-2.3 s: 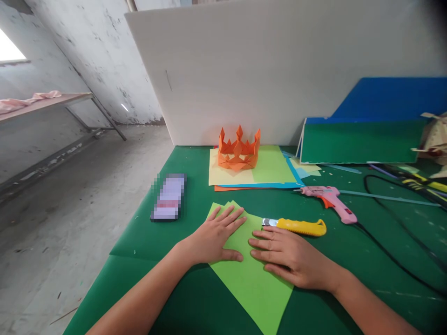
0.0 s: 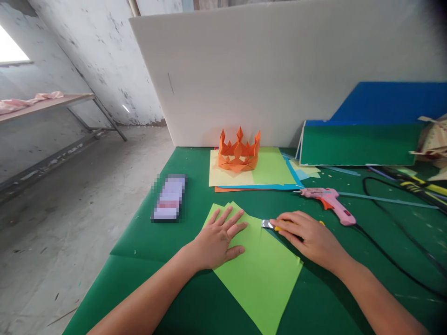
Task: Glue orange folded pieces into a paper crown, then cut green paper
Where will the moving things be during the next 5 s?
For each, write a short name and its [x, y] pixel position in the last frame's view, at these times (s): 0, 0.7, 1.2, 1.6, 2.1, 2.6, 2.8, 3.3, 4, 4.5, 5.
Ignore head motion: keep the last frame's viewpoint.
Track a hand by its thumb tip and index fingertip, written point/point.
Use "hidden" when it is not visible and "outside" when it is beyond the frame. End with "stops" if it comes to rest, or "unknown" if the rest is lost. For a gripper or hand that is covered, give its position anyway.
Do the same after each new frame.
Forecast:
yellow utility knife: [293, 226] [293, 224] [288, 221] [279, 217] [257, 208] [237, 204] [252, 204] [282, 208] stops
light green paper sheet: [257, 268] [257, 268] [257, 268] [257, 268] [257, 268] [257, 268] [257, 268] [257, 268] [253, 264] [251, 264] [265, 221]
left hand: [248, 252]/[249, 225] [248, 252]/[248, 224] [248, 251]/[248, 220] [247, 251]/[249, 221] [245, 252]/[247, 222] [245, 252]/[246, 222] [244, 252]/[247, 222] [246, 255]/[241, 208] [246, 254]/[237, 207] [225, 213]/[225, 214] [225, 214]/[227, 213]
right hand: [284, 231]/[271, 223] [289, 229]/[275, 221] [285, 225]/[271, 218] [276, 221]/[263, 215] [257, 212]/[245, 207] [243, 207]/[235, 203] [258, 207]/[250, 200] [260, 227]/[249, 208] [254, 256]/[254, 207] [256, 253]/[256, 205] [285, 208]/[296, 184]

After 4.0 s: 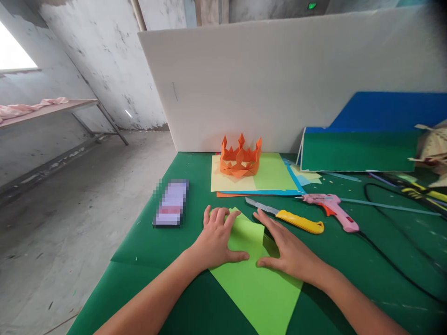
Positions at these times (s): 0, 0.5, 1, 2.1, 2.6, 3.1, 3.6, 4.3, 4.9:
light green paper sheet: [257, 272] [255, 272] [269, 227] [251, 243] [257, 274] [257, 259] [252, 240] [252, 244] [252, 226]
light green paper sheet: hidden hidden [273, 266] [260, 296] [219, 294] [269, 290] stops
left hand: [250, 261]/[241, 212] [229, 219]/[229, 219] [228, 220]/[230, 219] [229, 210]/[215, 187] [236, 223]/[235, 221] [229, 211]/[225, 210] [235, 220]/[235, 218] [244, 228]/[237, 233] [239, 218]/[234, 217]
right hand: [258, 263]/[257, 212] [260, 260]/[260, 211] [288, 214]/[299, 190] [272, 232]/[266, 233] [284, 246]/[272, 250] [281, 238]/[265, 234] [281, 225]/[285, 236] [275, 226]/[276, 226] [277, 220]/[276, 225]

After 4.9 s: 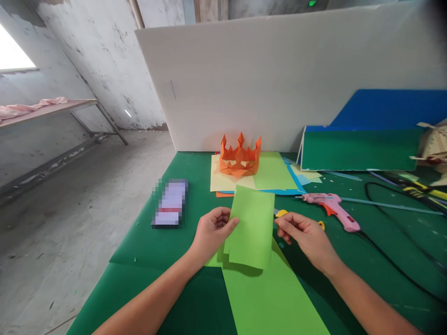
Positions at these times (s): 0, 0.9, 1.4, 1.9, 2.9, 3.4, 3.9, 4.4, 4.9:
light green paper sheet: [251, 226] [252, 224] [266, 234] [262, 243] [262, 244] [262, 242] [272, 260] [257, 251] [250, 247]
left hand: [239, 219]/[233, 218] [239, 219]/[232, 218] [254, 232]/[243, 235] [241, 218]/[234, 218] [239, 216]/[232, 222] [239, 216]/[231, 222] [249, 225]/[237, 231] [235, 218]/[229, 223] [233, 218]/[230, 221]
right hand: [278, 221]/[276, 226] [281, 220]/[291, 242] [268, 237]/[257, 228] [261, 243]/[256, 238] [260, 245]/[255, 237] [261, 243]/[256, 237] [271, 223]/[268, 225] [266, 225]/[270, 212] [254, 260]/[239, 250]

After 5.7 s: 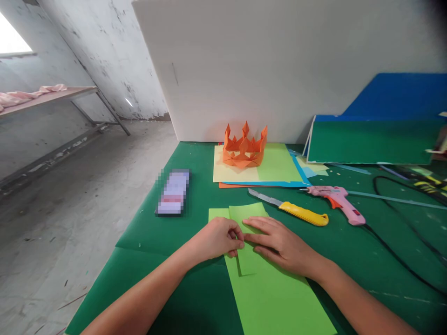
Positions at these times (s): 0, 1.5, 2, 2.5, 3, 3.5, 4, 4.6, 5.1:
yellow utility knife: [292, 209] [292, 209] [292, 209] [292, 209] [288, 206] [291, 207] [300, 212] [301, 227] [289, 225]
light green paper sheet: [253, 238] [254, 238] [254, 238] [254, 239] [254, 232] [247, 227] [244, 219] [238, 221] [242, 220]
left hand: [245, 245]/[243, 245] [239, 246]/[241, 250] [238, 247]/[241, 250] [239, 249]/[240, 250] [231, 242]/[242, 244] [238, 235]/[239, 241] [244, 231]/[241, 234] [241, 222]/[234, 225] [243, 217]/[244, 202]
right hand: [257, 249]/[242, 238] [282, 271]/[269, 237] [279, 270]/[266, 213] [274, 266]/[262, 202] [290, 216]/[283, 204] [293, 212]/[288, 199] [304, 216]/[294, 208] [309, 232]/[293, 224] [297, 229]/[278, 219]

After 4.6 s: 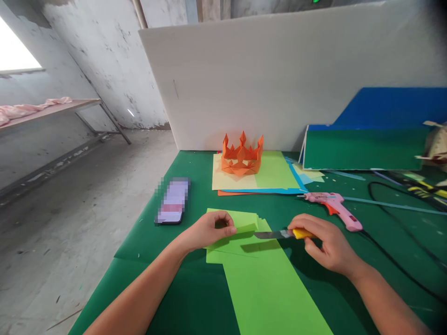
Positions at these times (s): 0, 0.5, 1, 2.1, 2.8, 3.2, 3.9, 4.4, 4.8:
yellow utility knife: [298, 234] [286, 232] [287, 235] [289, 228] [286, 222] [281, 220] [286, 227] [279, 223] [263, 215]
light green paper sheet: [236, 229] [241, 227] [247, 241] [249, 238] [250, 238] [249, 237] [253, 245] stops
left hand: [239, 230]/[233, 232] [241, 225]/[242, 210] [252, 244]/[254, 221] [253, 245]/[253, 220] [253, 245]/[251, 218] [253, 246]/[250, 218] [258, 254]/[251, 223] unknown
right hand: [306, 238]/[290, 231] [295, 236]/[276, 227] [290, 238]/[274, 229] [293, 231]/[279, 222] [287, 227]/[272, 219] [280, 225]/[267, 218] [289, 234]/[273, 225] [280, 227]/[266, 219] [265, 219]/[252, 212]

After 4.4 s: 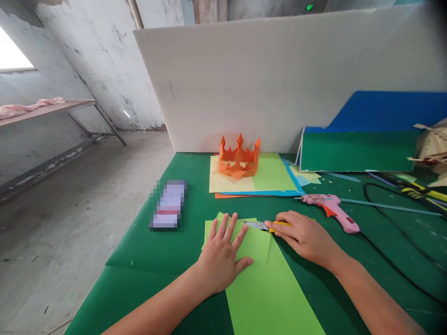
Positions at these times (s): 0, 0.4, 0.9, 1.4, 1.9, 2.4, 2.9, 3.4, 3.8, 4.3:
yellow utility knife: [278, 227] [261, 219] [258, 212] [279, 208] stops
light green paper sheet: [269, 294] [269, 294] [269, 294] [269, 294] [269, 294] [304, 267] [316, 215] [302, 228] [266, 252] [237, 206]
right hand: [278, 231]/[264, 223] [263, 223]/[250, 216] [261, 215]/[252, 207] [272, 234]/[263, 226] [272, 230]/[268, 226] [308, 210]/[307, 209] [349, 204]/[352, 202] [311, 210]/[295, 202] [297, 210]/[287, 199] [278, 232]/[273, 215]

